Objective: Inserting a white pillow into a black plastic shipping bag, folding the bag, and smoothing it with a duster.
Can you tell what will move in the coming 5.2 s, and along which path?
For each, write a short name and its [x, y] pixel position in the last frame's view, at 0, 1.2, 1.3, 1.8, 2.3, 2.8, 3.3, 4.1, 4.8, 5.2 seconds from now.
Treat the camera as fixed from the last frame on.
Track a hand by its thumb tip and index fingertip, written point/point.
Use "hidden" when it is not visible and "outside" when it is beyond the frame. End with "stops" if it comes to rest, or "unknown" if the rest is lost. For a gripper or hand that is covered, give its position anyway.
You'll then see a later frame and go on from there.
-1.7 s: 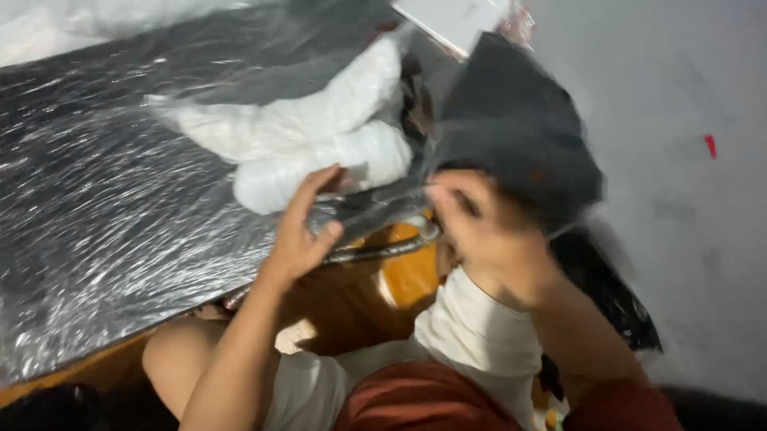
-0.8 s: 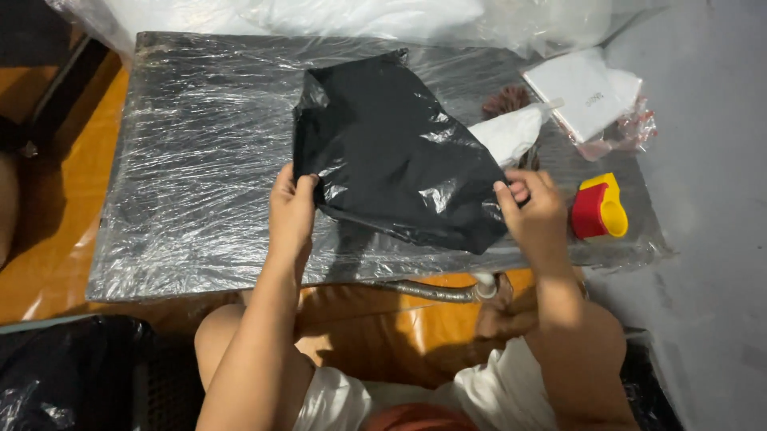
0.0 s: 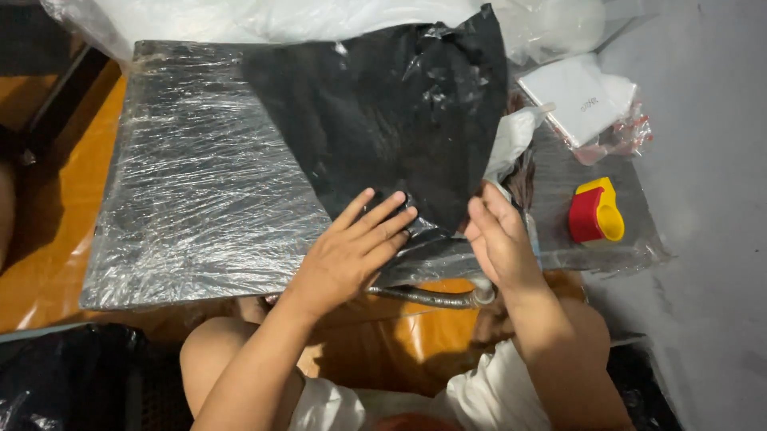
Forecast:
black plastic shipping bag: [383, 120] [371, 160] [368, 167] [304, 163] [308, 147] [268, 145] [304, 157] [319, 152] [346, 87] [380, 85]
white wrapped pillow bundle: [509, 144] [509, 144] [509, 144] [412, 189] [419, 189] [425, 282] [398, 320] [398, 290] [408, 287] [407, 284]
left hand: [392, 258]/[408, 234] [320, 198]/[322, 194] [292, 194]/[292, 191] [245, 164]/[210, 165] [264, 167]/[255, 142] [245, 160]/[239, 152] [291, 173]/[294, 158] [329, 210]/[333, 196] [397, 241]/[406, 230] [395, 194]/[322, 130]
right hand: [478, 199]/[454, 174] [397, 225]/[405, 217] [389, 245]/[396, 237] [416, 247]/[420, 156] [435, 228]/[463, 144] [487, 322]/[481, 218] [461, 335]/[441, 240] [429, 275]/[455, 203] [412, 243]/[477, 154] [406, 232]/[469, 164]

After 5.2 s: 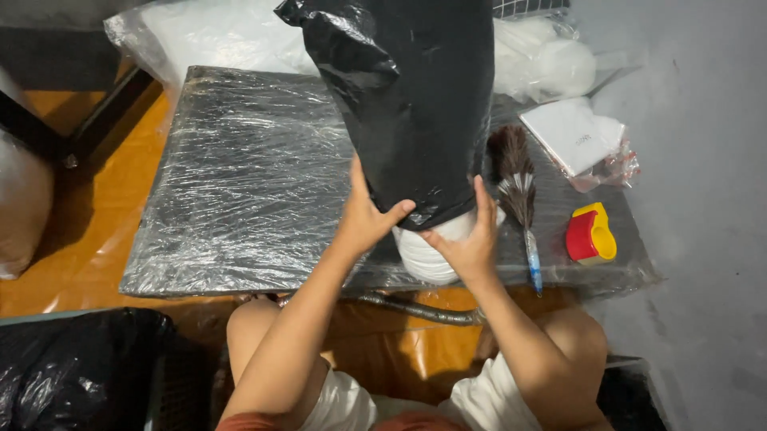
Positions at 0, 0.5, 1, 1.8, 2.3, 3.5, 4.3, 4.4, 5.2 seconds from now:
black plastic shipping bag: [407, 108] [441, 117] [441, 151] [432, 161] [410, 139] [399, 154] [407, 152] stops
white wrapped pillow bundle: [437, 249] [419, 250] [422, 260] [422, 259] [425, 219] [415, 213] [424, 216] [424, 216] [420, 222]
left hand: [416, 198]/[356, 142] [426, 226]/[391, 143] [415, 248]/[386, 174] [409, 249]/[379, 205] [408, 200]/[380, 197] [386, 215]/[360, 202] [393, 218]/[367, 197] [394, 219]/[367, 197] [387, 222]/[361, 196]
right hand: [422, 234]/[480, 177] [411, 244]/[477, 199] [460, 218]/[471, 183] [452, 220]/[466, 216] [451, 174]/[465, 188] [453, 213]/[468, 208] [461, 215]/[460, 196] [451, 212]/[456, 190] [439, 220]/[474, 183]

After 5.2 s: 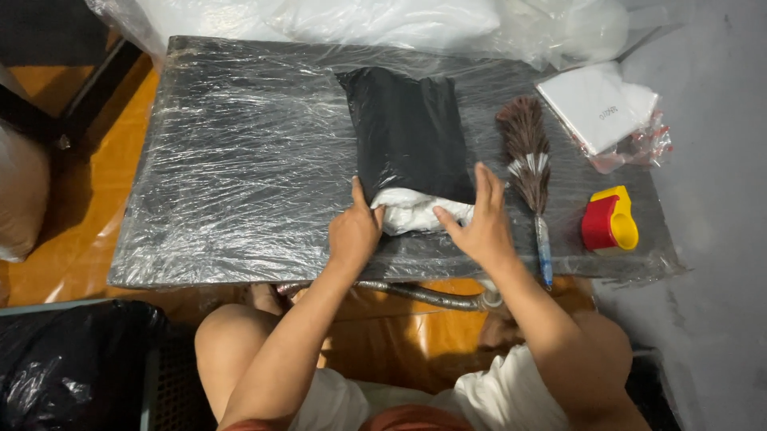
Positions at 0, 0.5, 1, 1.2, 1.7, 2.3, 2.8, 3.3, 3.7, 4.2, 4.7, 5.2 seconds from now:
black plastic shipping bag: hidden outside outside outside outside outside [671, 266] [414, 212] [424, 256] [401, 267] [390, 288] [439, 283]
left hand: [383, 210]/[355, 181] [379, 211]/[348, 177] [364, 222]/[336, 190] [356, 221]/[329, 213] [358, 223]/[328, 212] [355, 218]/[324, 192] [397, 241]/[405, 202] [356, 195]/[362, 212] [407, 247]/[420, 242] [390, 247]/[383, 229] [364, 287]/[342, 292] [365, 217]/[371, 216]
right hand: [438, 209]/[478, 169] [501, 230]/[509, 203] outside outside outside outside [512, 297]/[513, 295] [435, 223]/[440, 192] [452, 213]/[480, 152] [471, 223]/[473, 217] [462, 276]/[464, 261] [554, 288]/[535, 285]

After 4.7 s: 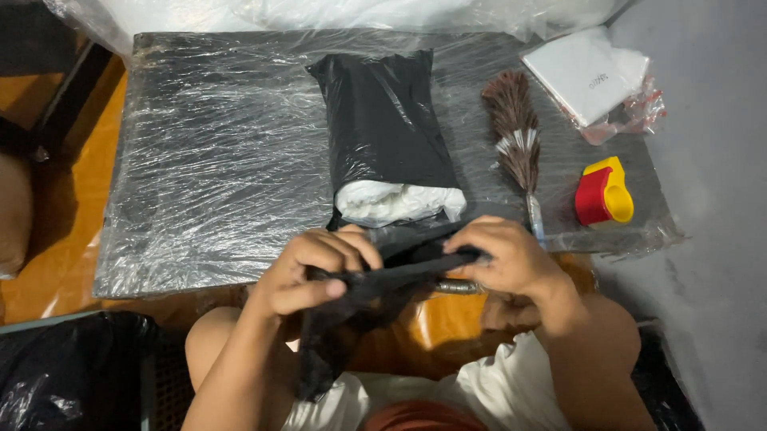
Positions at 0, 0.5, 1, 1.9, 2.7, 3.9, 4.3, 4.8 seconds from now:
black plastic shipping bag: [383, 120] [383, 120] [383, 120] [383, 120] [369, 96] [374, 81] [382, 86] [384, 94]
white wrapped pillow bundle: [398, 201] [398, 201] [398, 201] hidden hidden [348, 114] [373, 136] [405, 169]
black plastic shipping bag: [372, 287] [425, 277] [425, 279] [394, 243] [400, 233] [381, 225] [392, 237] [398, 249]
left hand: [342, 290]/[323, 295] [346, 213]/[353, 212] [360, 193]/[361, 187] [324, 164]/[320, 191] [327, 173]/[334, 191] [324, 156]/[330, 170] [326, 143]/[334, 151] [358, 155]/[358, 167]
right hand: [450, 267]/[452, 251] [546, 271]/[526, 269] [479, 176]/[475, 178] [429, 155]/[436, 157] [431, 154]/[435, 158] [451, 168]/[450, 166] [462, 166]/[460, 162] [430, 194]/[439, 156]

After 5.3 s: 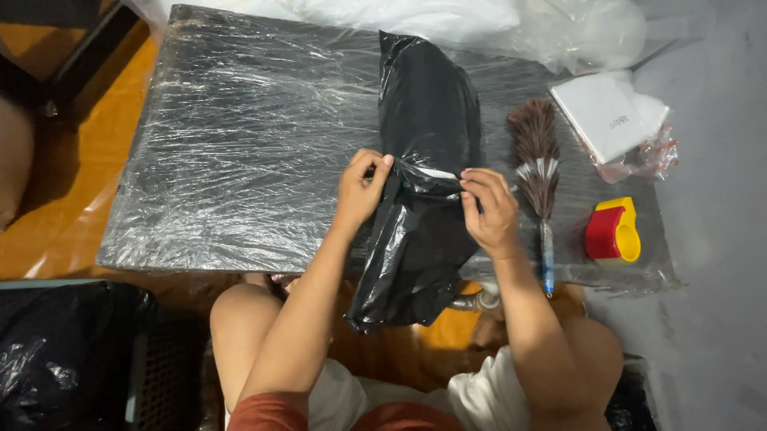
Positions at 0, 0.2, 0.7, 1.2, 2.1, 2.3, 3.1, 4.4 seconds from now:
black plastic shipping bag: [428, 105] [428, 105] [428, 105] [428, 105] hidden hidden [443, 139] hidden
black plastic shipping bag: [413, 251] [417, 252] [430, 243] [436, 237] [435, 202] [479, 149] [519, 48] [467, 70]
left hand: [390, 158]/[387, 171] [393, 160]/[388, 174] [399, 164]/[393, 179] [393, 161]/[387, 179] [370, 160]/[384, 169] [382, 136]/[390, 138] [378, 126]/[383, 131] [378, 141]/[377, 146]
right hand: [465, 188]/[460, 184] [469, 184]/[466, 181] [474, 158]/[475, 159] [467, 137]/[473, 137] [513, 149]/[504, 153] [536, 155]/[522, 159] [527, 134]/[527, 130] [508, 136]/[496, 136]

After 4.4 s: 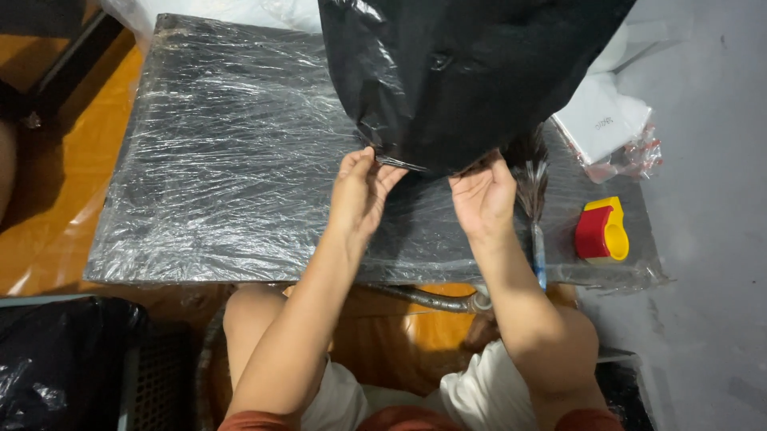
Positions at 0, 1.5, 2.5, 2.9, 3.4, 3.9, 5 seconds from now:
black plastic shipping bag: hidden [428, 156] [434, 145] [430, 144] [428, 150] [428, 144] [437, 138]
black plastic shipping bag: [455, 78] [413, 297] [423, 287] [423, 281] [442, 279] [444, 278] [450, 291]
left hand: [369, 149]/[368, 153] [362, 225]/[364, 216] [398, 178]/[393, 178] [392, 174]/[377, 183] [385, 175]/[379, 187] [404, 171]/[394, 173] [373, 187]/[370, 185]
right hand: [497, 141]/[485, 142] [473, 225]/[474, 208] [466, 188]/[471, 184] [468, 190]/[470, 192] [484, 192]/[481, 202] [478, 174]/[485, 180] [468, 176]/[473, 180]

